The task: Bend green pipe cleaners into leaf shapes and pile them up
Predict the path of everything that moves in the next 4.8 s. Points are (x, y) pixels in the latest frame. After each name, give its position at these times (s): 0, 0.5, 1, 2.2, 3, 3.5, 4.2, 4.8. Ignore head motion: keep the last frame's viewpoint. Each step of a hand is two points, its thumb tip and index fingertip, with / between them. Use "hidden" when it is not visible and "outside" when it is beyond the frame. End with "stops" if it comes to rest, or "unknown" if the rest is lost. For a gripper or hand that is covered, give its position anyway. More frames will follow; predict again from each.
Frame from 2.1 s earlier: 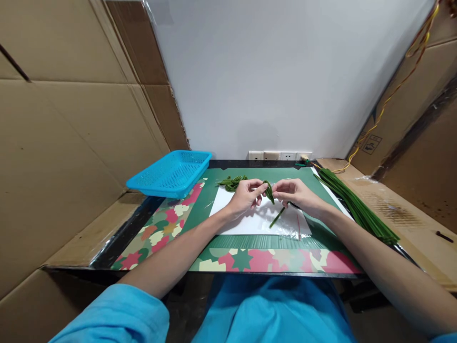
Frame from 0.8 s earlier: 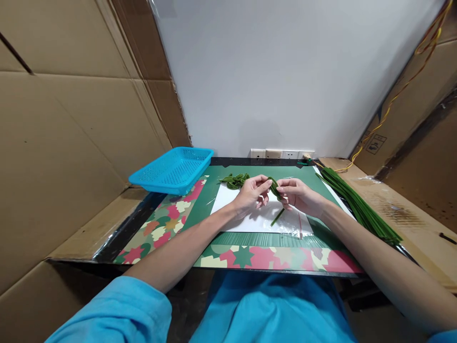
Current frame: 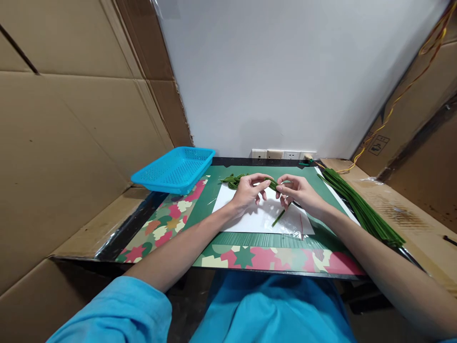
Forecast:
green pipe cleaner leaf: (273, 186) (275, 187) (277, 181) (281, 192) (281, 192) (271, 187) (274, 186) (278, 187)
left hand: (274, 181)/(273, 181) (275, 184)/(275, 180) (274, 180)/(272, 182) (281, 190)/(283, 198) (285, 194)/(283, 196) (280, 189)/(274, 192) stops
right hand: (276, 187)/(277, 187) (276, 188)/(279, 196) (280, 185)/(279, 179) (282, 183)/(280, 178) (279, 184)/(278, 178) (275, 190)/(270, 187) (276, 191)/(276, 191) (276, 190)/(279, 192)

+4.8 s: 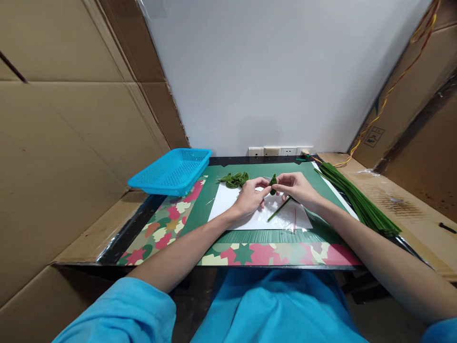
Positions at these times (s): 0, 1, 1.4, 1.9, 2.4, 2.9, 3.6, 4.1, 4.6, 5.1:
left hand: (276, 186)/(272, 188) (282, 190)/(277, 197) (284, 193)/(278, 200) (283, 199)/(269, 205) (281, 195)/(272, 201) (281, 196)/(278, 196) (282, 199)/(279, 199) (282, 192)/(277, 198) (275, 184)/(270, 184) (272, 180)/(268, 182)
right hand: (272, 187)/(275, 189) (283, 180)/(273, 178) (284, 180)/(274, 178) (281, 183)/(273, 185) (282, 181)/(274, 185) (280, 183)/(271, 185) (278, 184)/(272, 192) (280, 183)/(273, 187) (275, 180)/(274, 184) (269, 185)/(271, 185)

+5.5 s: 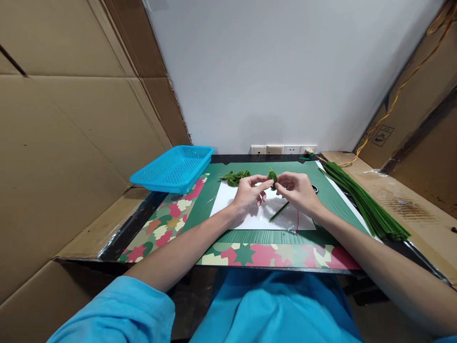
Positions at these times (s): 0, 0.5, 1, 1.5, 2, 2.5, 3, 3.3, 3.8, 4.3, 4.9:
left hand: (277, 181)/(271, 181) (273, 180)/(270, 175) (270, 182)/(270, 176) (270, 183)/(271, 183) (269, 183)/(270, 183) (269, 178)/(269, 168) (270, 181)/(272, 176) (273, 181)/(271, 178) (277, 186)/(278, 185) (276, 186)/(276, 182) (277, 186)/(275, 187)
right hand: (275, 186)/(275, 187) (277, 190)/(274, 192) (277, 193)/(274, 195) (277, 193)/(273, 195) (277, 194)/(273, 197) (277, 189)/(273, 190) (281, 178)/(273, 174) (281, 175)/(282, 170) (274, 181)/(273, 181) (275, 183)/(280, 180) (275, 187)/(277, 182)

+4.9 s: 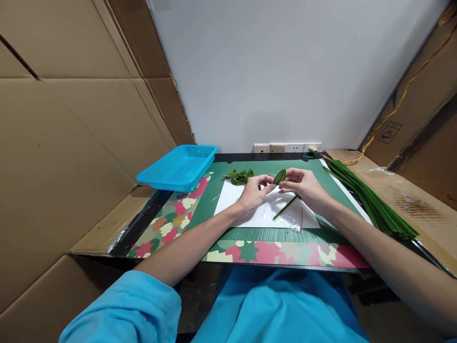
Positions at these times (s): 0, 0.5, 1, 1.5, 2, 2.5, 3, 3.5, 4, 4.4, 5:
right hand: (278, 185)/(281, 180) (278, 185)/(282, 182) (281, 182)/(285, 178) (280, 180)/(281, 185) (275, 185)/(279, 189) (279, 188)/(280, 192) (279, 184)/(282, 189) (280, 182)/(285, 186) (278, 185)/(283, 189) (280, 182)/(283, 187) (282, 189)/(282, 193)

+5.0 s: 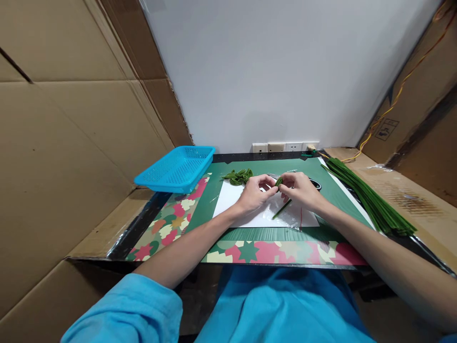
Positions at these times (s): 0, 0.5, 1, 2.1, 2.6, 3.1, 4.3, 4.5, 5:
left hand: (280, 188)/(276, 189) (281, 185)/(277, 179) (284, 185)/(281, 185) (284, 191)/(284, 192) (285, 187)/(285, 192) (286, 188)/(285, 192) (286, 191)/(282, 196) (287, 191)/(283, 194) (284, 188)/(281, 192)
right hand: (281, 189)/(281, 193) (278, 186)/(282, 190) (280, 175)/(282, 182) (276, 180)/(282, 188) (282, 171)/(281, 172) (287, 176)/(277, 170) (288, 177)/(279, 177) (289, 176)/(280, 175) (287, 174)/(281, 164)

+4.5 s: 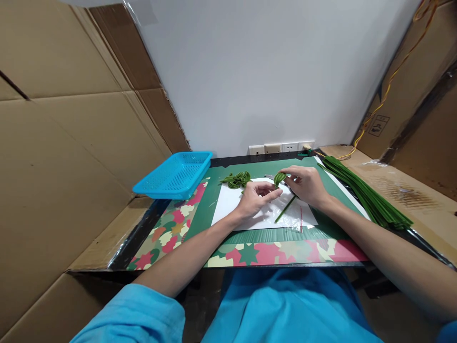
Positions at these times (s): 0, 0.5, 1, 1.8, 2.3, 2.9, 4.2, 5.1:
green pipe cleaner leaf: (279, 178) (272, 177) (272, 178) (271, 179) (269, 177) (255, 168) (275, 185) (277, 187)
left hand: (283, 192)/(281, 195) (281, 189)/(278, 193) (281, 190)/(279, 192) (280, 190)/(279, 191) (280, 189)/(277, 191) (266, 172)/(268, 179) (285, 191)/(275, 208) (284, 191)/(287, 198)
right hand: (285, 177)/(276, 176) (283, 174)/(277, 165) (283, 175)/(276, 173) (280, 180)/(273, 180) (279, 184)/(272, 186) (280, 183)/(272, 183) (279, 184)/(270, 181) (281, 184)/(269, 186)

